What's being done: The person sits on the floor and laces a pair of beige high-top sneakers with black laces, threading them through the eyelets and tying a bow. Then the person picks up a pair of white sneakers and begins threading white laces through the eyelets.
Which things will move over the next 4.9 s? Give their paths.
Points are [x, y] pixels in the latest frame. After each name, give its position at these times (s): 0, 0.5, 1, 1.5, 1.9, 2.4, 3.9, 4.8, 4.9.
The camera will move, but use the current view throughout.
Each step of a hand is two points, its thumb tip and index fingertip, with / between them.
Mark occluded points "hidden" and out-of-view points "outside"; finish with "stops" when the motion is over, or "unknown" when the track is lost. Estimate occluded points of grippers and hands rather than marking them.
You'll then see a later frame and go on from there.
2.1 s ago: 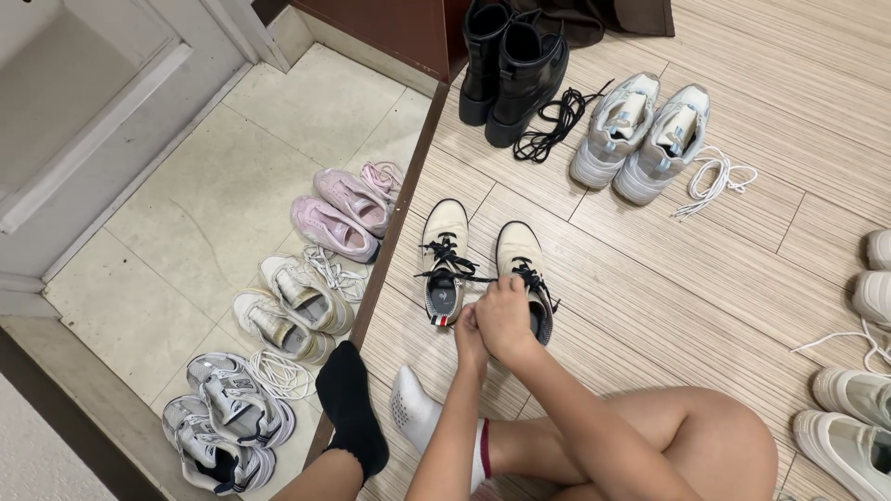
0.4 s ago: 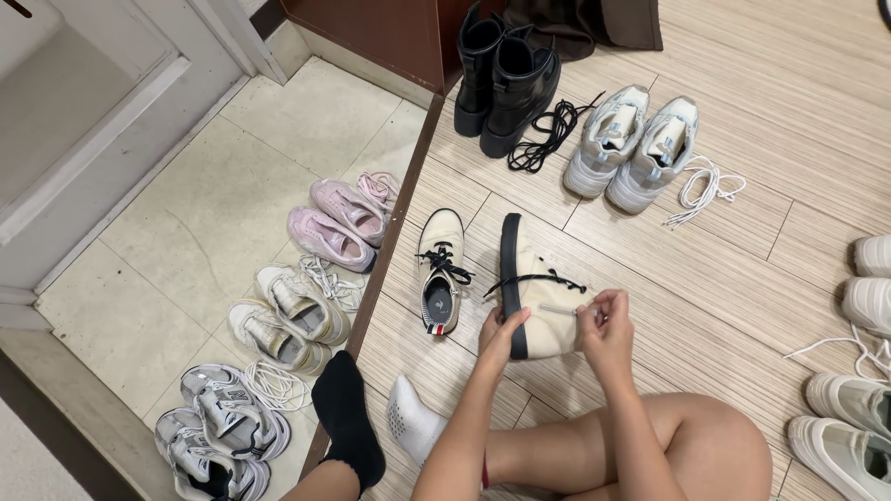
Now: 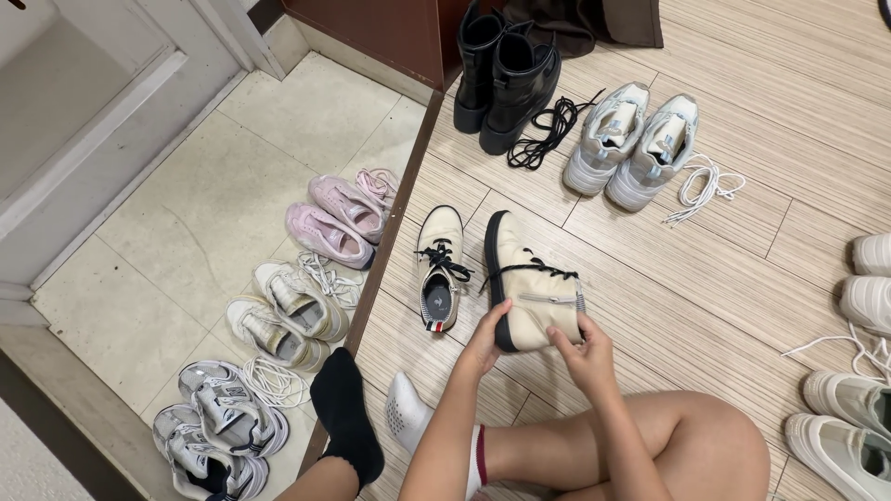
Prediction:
left hand: [507, 302]/[517, 303] [501, 283]/[505, 262] [511, 285]/[511, 282] [513, 285]/[510, 279] [515, 282]/[510, 283] [509, 269]/[512, 282] [522, 269]/[528, 267] [509, 279]/[513, 273] [502, 278]/[506, 274]
right hand: [550, 331]/[558, 323] [515, 333]/[516, 328] [547, 288]/[549, 276] [543, 292]/[546, 298] [539, 297]/[540, 309] [568, 271]/[553, 280] [536, 281]/[535, 271] [544, 286]/[550, 284] [550, 290]/[559, 287]

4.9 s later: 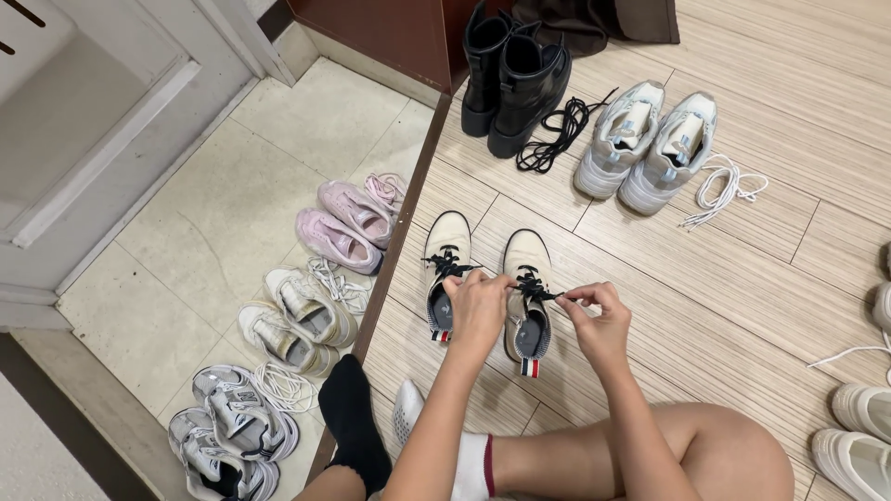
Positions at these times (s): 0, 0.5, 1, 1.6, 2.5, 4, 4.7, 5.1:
beige high-top sneaker with black laces: [528, 296] [529, 300] [526, 291] [524, 293] [486, 205] [528, 181] [498, 139] [423, 81]
beige high-top sneaker with black laces: [447, 270] [447, 270] [461, 279] [476, 289] [433, 204] [486, 201] [460, 163] [400, 115]
left hand: [509, 290]/[513, 286] [485, 287]/[480, 285] [478, 318]/[479, 319] [522, 331]/[497, 333] [466, 223]/[457, 234] [529, 197]/[526, 208] [511, 155]/[498, 162] [558, 169]/[552, 162]
right hand: [559, 302]/[567, 299] [559, 317]/[570, 307] [545, 317]/[550, 314] [540, 319]/[548, 319] [602, 275]/[598, 282] unknown

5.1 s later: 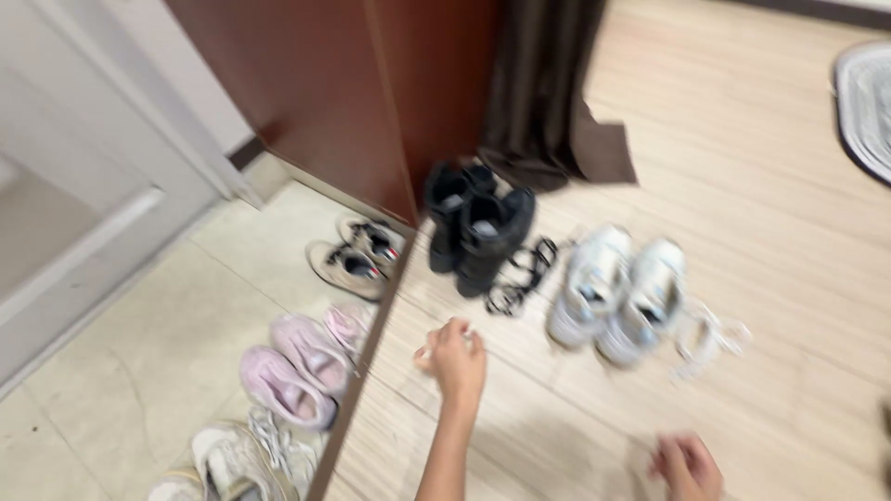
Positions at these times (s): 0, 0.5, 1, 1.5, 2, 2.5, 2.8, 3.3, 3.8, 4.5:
white and light blue sneaker: [590, 287] [555, 243] [559, 259] [511, 302] [456, 399] [432, 439] [428, 470] [422, 467] [407, 483] outside
white and light blue sneaker: [642, 302] [611, 257] [612, 276] [563, 312] [523, 392] [498, 430] [499, 462] [495, 457] [484, 457] outside
white shoelace: [707, 338] [707, 338] [707, 338] [707, 338] [707, 338] [707, 338] [707, 338] [650, 319] [538, 420] outside
white shoelace: [704, 341] [704, 341] [704, 341] [704, 341] [704, 341] [704, 341] [704, 341] [648, 322] [538, 421] outside
left hand: [478, 334]/[471, 326] [599, 256]/[570, 249] [591, 282]/[580, 283] [548, 322]/[531, 330] [500, 418]/[485, 433] [479, 460]/[465, 476] [478, 492]/outside [476, 482]/[459, 494] [475, 478]/[448, 489] [437, 493]/[419, 452]
right hand: [664, 428]/[661, 433] [666, 380]/[661, 386] [652, 401]/[649, 407] [621, 391]/[617, 398] [571, 385]/[571, 392] [566, 395]/[567, 403] [622, 375]/[625, 377] [618, 350]/[637, 336] [548, 404]/[548, 410] [560, 496]/[538, 482]

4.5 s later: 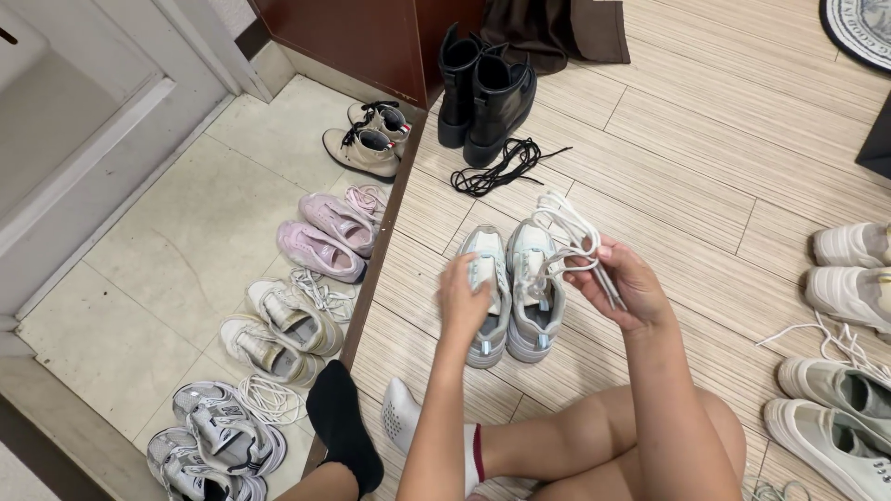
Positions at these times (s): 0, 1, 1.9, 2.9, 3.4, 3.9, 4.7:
white and light blue sneaker: [483, 294] [463, 270] stops
white and light blue sneaker: [535, 292] [535, 292] [535, 292] [535, 292] [535, 292] [537, 282] [571, 283]
white shoelace: [576, 245] [574, 256] [535, 270] [665, 272] [698, 297] [595, 277] [616, 276]
white shoelace: [574, 245] [571, 256] [529, 275] [536, 317] [504, 211] [499, 174] [489, 257]
left hand: [491, 284]/[475, 258] [529, 261]/[527, 246] [505, 219]/[515, 230] [539, 328]/[509, 307] [507, 218]/[504, 226] [484, 176]/[489, 203] [494, 298]/[494, 266]
right hand: [601, 250]/[582, 248] [600, 271]/[573, 260] [559, 272]/[555, 267] [779, 271]/[747, 280] [765, 321]/[745, 320] [544, 303]/[566, 291] [595, 303]/[606, 293]

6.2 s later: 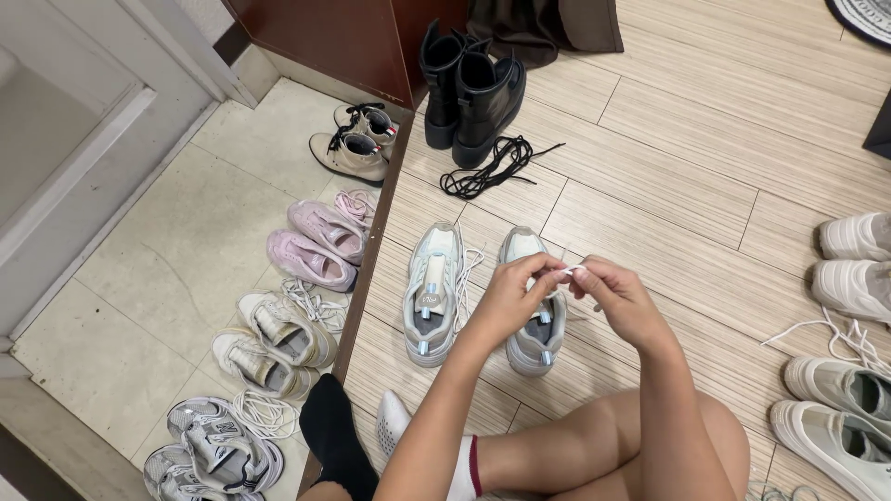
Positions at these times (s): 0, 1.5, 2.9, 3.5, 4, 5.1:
white and light blue sneaker: [536, 310] [536, 310] [536, 310] [531, 296] [522, 296] [521, 303]
white shoelace: [568, 273] [524, 281] [504, 265] [505, 268] [515, 279] [558, 235]
left hand: [561, 276]/[562, 269] [539, 280]/[531, 282] [393, 253]/[380, 228] [536, 327]/[537, 326] [526, 349]/[528, 351] [498, 263]/[501, 260]
right hand: [582, 273]/[571, 287] [502, 308]/[501, 272] [594, 256]/[574, 246] [566, 279]/[562, 261] [549, 309]/[551, 290] [540, 267]/[539, 262]

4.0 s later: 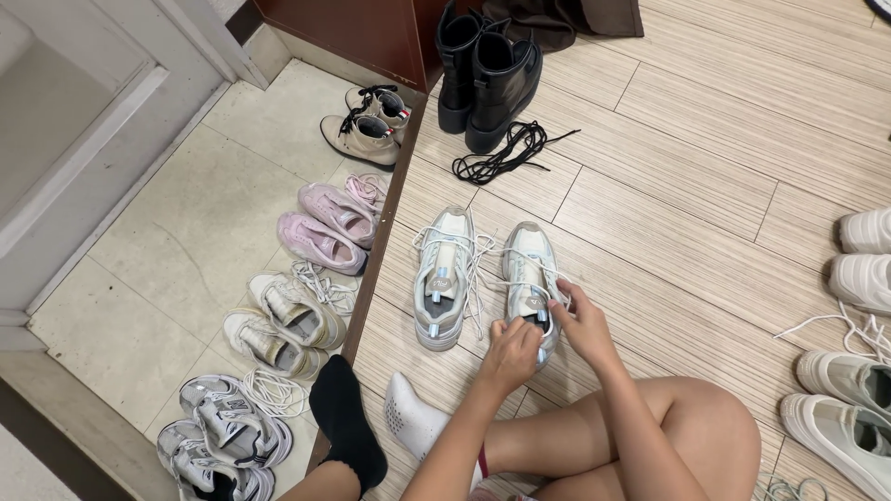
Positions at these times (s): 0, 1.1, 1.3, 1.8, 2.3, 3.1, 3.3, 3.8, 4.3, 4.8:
white shoelace: [523, 271] [567, 227] [564, 224] [565, 221] [567, 218] stops
left hand: [534, 340]/[536, 342] [506, 255]/[509, 252] [513, 256]/[512, 253] [520, 259]/[513, 252] [521, 259]/[515, 252] [521, 259]/[520, 251] [522, 260]/[518, 251] [520, 258]/[517, 249] [524, 261]/[524, 257] [524, 264]/[523, 254]
right hand: [557, 302]/[559, 283] [548, 259]/[547, 254] [547, 257]/[548, 253] [543, 260]/[543, 256] [542, 257]/[541, 252] [537, 258]/[539, 256] [536, 258]/[537, 256] [539, 255]/[542, 242] [538, 255]/[536, 243] [534, 264]/[536, 251]

